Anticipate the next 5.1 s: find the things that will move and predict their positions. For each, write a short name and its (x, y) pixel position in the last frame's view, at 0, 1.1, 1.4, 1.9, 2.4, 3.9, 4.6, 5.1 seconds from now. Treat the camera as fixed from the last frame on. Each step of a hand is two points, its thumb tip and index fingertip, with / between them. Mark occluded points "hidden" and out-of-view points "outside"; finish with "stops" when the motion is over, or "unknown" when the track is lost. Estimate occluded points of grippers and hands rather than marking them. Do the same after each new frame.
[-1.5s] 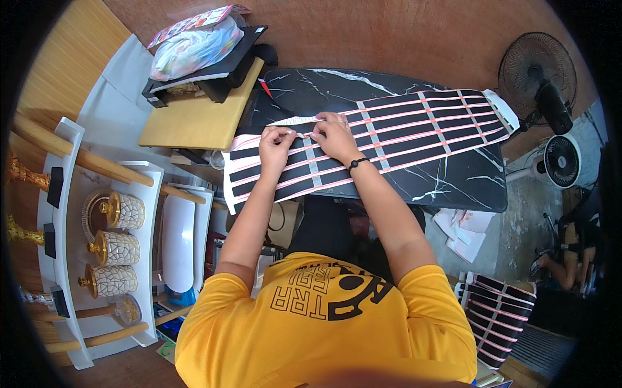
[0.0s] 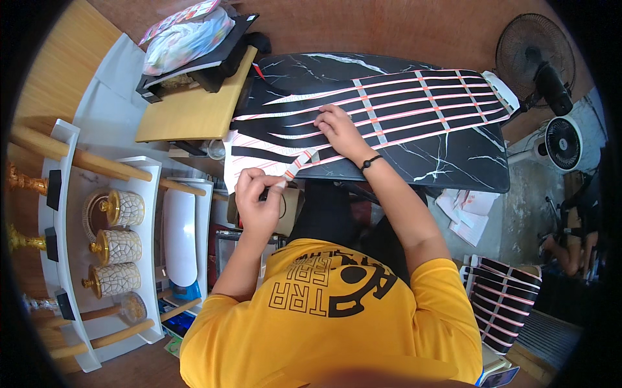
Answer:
white transfer sheet with black lanyard straps: (369, 114) (369, 114) (369, 114) (358, 124) stops
grey tape strip with orange marks: (299, 163) (273, 196) stops
grey tape strip with orange marks: (370, 112) (370, 112) (370, 112) (370, 112) (370, 112) (370, 112) (345, 127) (345, 127)
left hand: (281, 184)/(278, 182) (215, 167)/(197, 159) (231, 172)/(231, 174) (230, 142)/(217, 134) (327, 100)/(320, 94) (330, 92)/(326, 96) (329, 88)/(328, 90) (321, 92)/(318, 82)
right hand: (319, 129)/(319, 126) (327, 137)/(324, 133) (337, 131)/(334, 126) (349, 110)/(348, 103) (341, 92)/(340, 92) (328, 99)/(339, 94) (337, 98)/(339, 95) (340, 93)/(339, 89)

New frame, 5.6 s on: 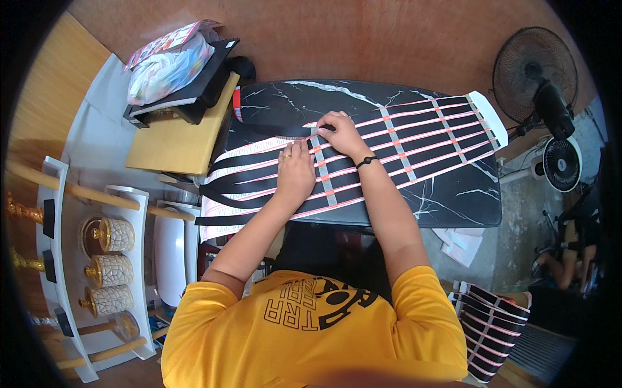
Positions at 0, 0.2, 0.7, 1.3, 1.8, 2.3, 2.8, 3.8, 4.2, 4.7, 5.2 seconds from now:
grey tape strip with orange marks: (323, 169) (323, 169) (323, 166) (324, 169) (322, 169) (323, 173) (324, 180) (313, 196) (314, 230) (310, 248) (277, 302)
left hand: (311, 157)/(303, 140) (311, 157)/(305, 141) (317, 138)/(308, 134) (318, 141)/(313, 139) (315, 144)/(309, 128) (320, 142)/(315, 139) (312, 167)/(309, 163) (298, 216)/(294, 215) (297, 259)/(292, 257) (284, 282)/(292, 277) (264, 291)/(275, 288)
right hand: (319, 132)/(319, 127) (321, 133)/(321, 128) (323, 131)/(320, 121) (321, 123)/(323, 117) (327, 133)/(327, 129) (325, 131)/(328, 128) (328, 141)/(330, 138) (332, 167)/(334, 163) (333, 160)/(335, 160) (338, 174)/(342, 169) (339, 175)/(344, 171)

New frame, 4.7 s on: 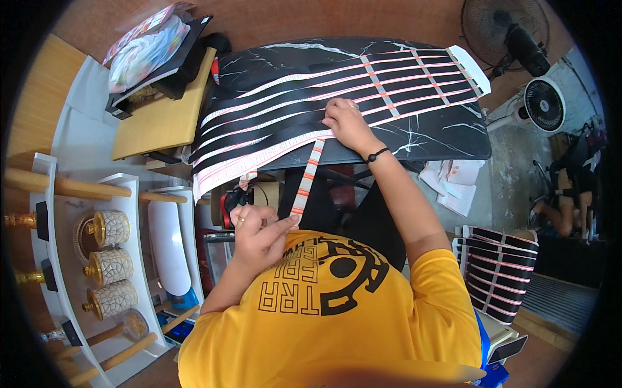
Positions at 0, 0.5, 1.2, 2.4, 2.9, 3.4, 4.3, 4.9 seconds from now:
white transfer sheet with black lanyard straps: (323, 103) (323, 103) (323, 103) (323, 103) (320, 108) (315, 132) (322, 133) (322, 133)
grey tape strip with orange marks: (307, 181) (281, 241) (233, 301) hidden hidden hidden hidden hidden
grey tape strip with orange marks: (379, 86) (379, 86) (379, 86) (379, 86) (379, 86) (379, 86) (379, 86) (366, 123)
left hand: (286, 228)/(293, 218) (267, 239)/(277, 230) (227, 303)/(226, 305) (262, 333)/(265, 338) (196, 203)/(205, 201) (196, 161)/(175, 162) (357, 104)/(342, 86) (359, 83)/(355, 85)
right hand: (324, 121)/(327, 117) (325, 122)/(329, 118) (334, 120)/(337, 118) (340, 112)/(343, 109) (376, 118)/(377, 109) (367, 115)/(368, 109) (355, 91)/(367, 83) (357, 88)/(362, 85)

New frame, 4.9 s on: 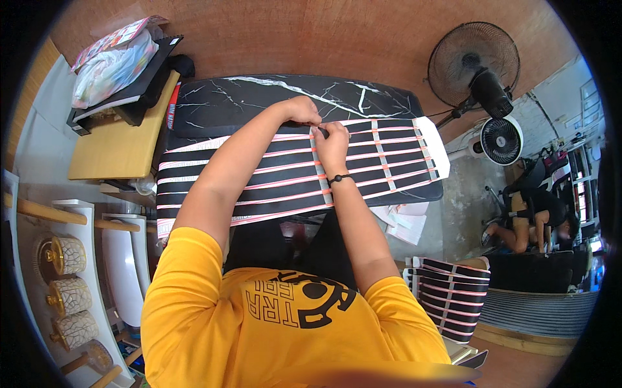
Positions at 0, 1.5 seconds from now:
left hand: (317, 125)/(312, 126) (304, 125)/(306, 121)
right hand: (314, 130)/(320, 127) (315, 142)/(327, 114)

